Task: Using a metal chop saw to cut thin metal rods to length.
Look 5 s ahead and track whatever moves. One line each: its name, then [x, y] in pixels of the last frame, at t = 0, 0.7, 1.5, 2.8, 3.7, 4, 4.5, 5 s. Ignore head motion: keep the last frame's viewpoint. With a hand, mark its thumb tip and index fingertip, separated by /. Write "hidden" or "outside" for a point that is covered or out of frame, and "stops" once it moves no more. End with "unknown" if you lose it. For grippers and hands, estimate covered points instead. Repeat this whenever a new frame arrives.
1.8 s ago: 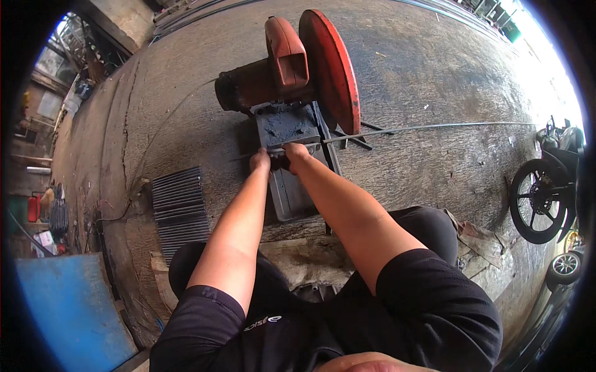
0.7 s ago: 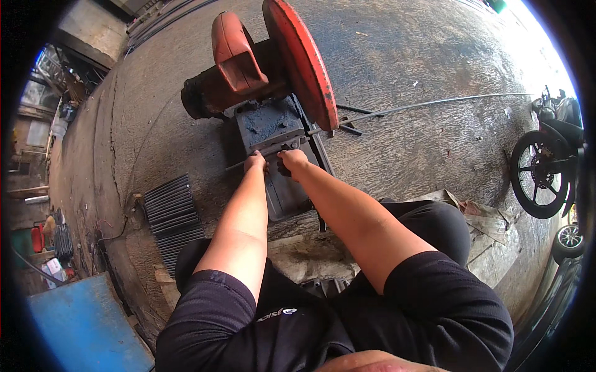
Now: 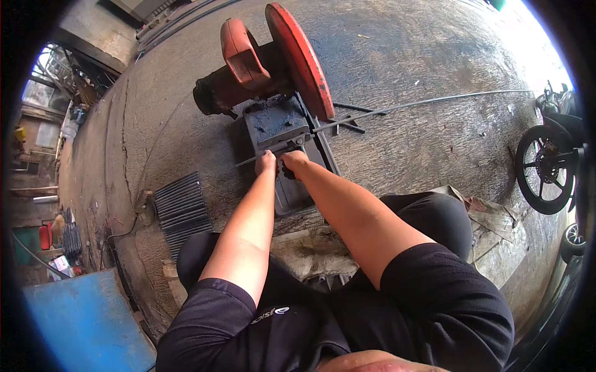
long thin metal rod: [396, 107] [415, 104] [399, 107] [386, 133] [382, 113] [379, 111] [387, 112] [389, 112]
left hand: [266, 150]/[274, 163] [330, 139]/[325, 146] [325, 143]/[326, 149] [254, 164]/[261, 167] [244, 150]/[255, 151] [253, 155]/[261, 162] [249, 164]/[255, 164] [247, 159]/[252, 160]
right hand: [280, 155]/[282, 164] [332, 144]/[330, 151] [349, 118]/[346, 122] [275, 157]/[264, 153] [347, 113]/[344, 118] [346, 115]/[345, 120] [346, 116]/[346, 121] [353, 116]/[352, 120]

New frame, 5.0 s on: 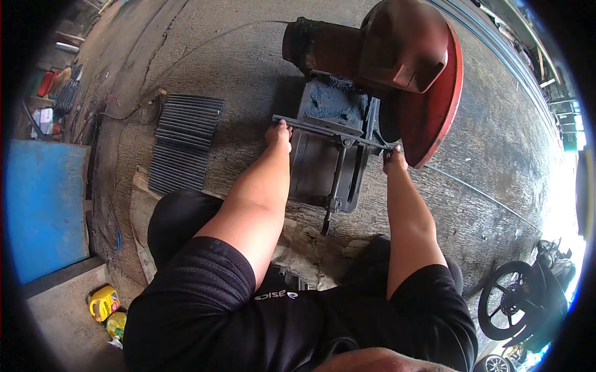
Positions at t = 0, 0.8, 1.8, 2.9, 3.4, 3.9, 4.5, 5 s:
left hand: [281, 119]/[285, 122] [277, 118]/[280, 123] [271, 116]/[276, 119] [272, 117]/[276, 119] [270, 117]/[274, 120] [270, 116]/[274, 120] [271, 116]/[272, 121] [273, 117]/[278, 119]
right hand: [399, 146]/[395, 148] [395, 144]/[389, 148] [376, 142]/[376, 150] [377, 140]/[379, 143] [372, 140]/[375, 141] [371, 141]/[373, 139] [370, 140]/[372, 141] [382, 145]/[380, 152]

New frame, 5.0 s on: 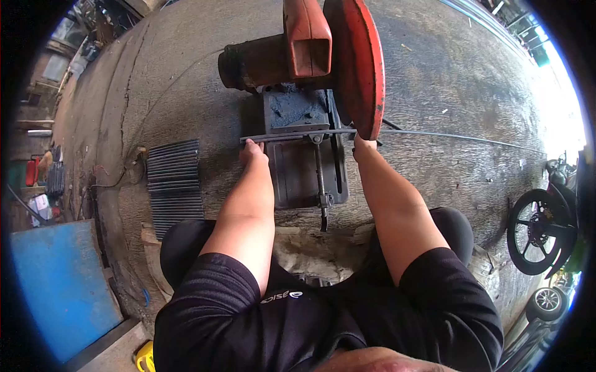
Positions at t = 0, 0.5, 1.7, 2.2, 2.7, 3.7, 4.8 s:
long thin metal rod: [414, 132] [446, 136] [430, 133] [421, 133] [415, 132] stops
red chop saw head: [312, 58] [312, 55] [315, 119] [313, 128] stops
left hand: [246, 139]/[252, 139] [248, 138]/[253, 139] [261, 143]/[254, 146] [258, 142]/[254, 144] [249, 143]/[253, 141] [240, 140]/[245, 138] [244, 142]/[251, 135]
right hand: [355, 129]/[356, 136] [356, 34]/[384, 9] [348, 177]/[376, 154] [344, 190]/[364, 170] stops

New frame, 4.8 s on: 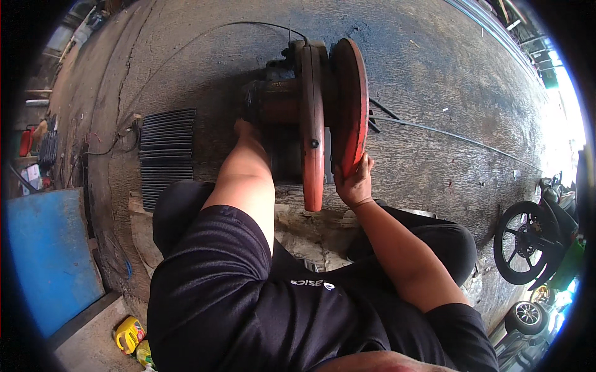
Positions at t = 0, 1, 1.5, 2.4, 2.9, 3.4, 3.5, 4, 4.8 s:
long thin metal rod: [414, 125] [425, 127] [418, 126] [418, 126] [416, 124] [434, 130] [402, 122] [424, 126] [401, 122]
red chop saw head: [314, 104] [313, 101] [313, 101] [313, 101] [313, 101] [313, 101] [313, 101] [312, 107] [319, 75]
left hand: [242, 115]/[250, 110] [247, 117]/[249, 119] [242, 123]/[247, 123] [247, 117]/[252, 115] [248, 115]/[250, 115] [254, 126]/[253, 123] [255, 128]/[255, 125] [259, 122]/[248, 112] [241, 109]/[246, 116]
right hand: [338, 170]/[363, 148] [388, 111]/[387, 112] [353, 120]/[353, 114] unknown

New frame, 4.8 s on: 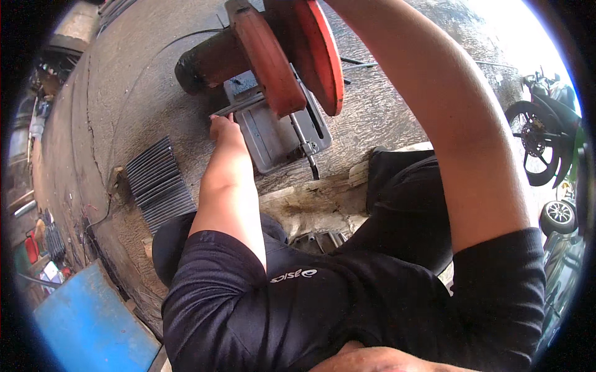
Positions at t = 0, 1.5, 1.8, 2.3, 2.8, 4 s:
long thin metal rod: [367, 65] [428, 60] [397, 61] [391, 61] [391, 61] [382, 63]
red chop saw head: [265, 51] [268, 69] [271, 73] [274, 83] stops
left hand: [209, 117]/[218, 121] [208, 119]/[213, 119] [209, 119]/[214, 117] [212, 118]/[218, 116] [215, 114]/[221, 114] [223, 114]/[224, 120]
right hand: [289, 5]/outside [288, 2]/outside [294, 21]/outside [306, 58]/[297, 48] [309, 64]/[303, 54] [311, 64]/[304, 53]

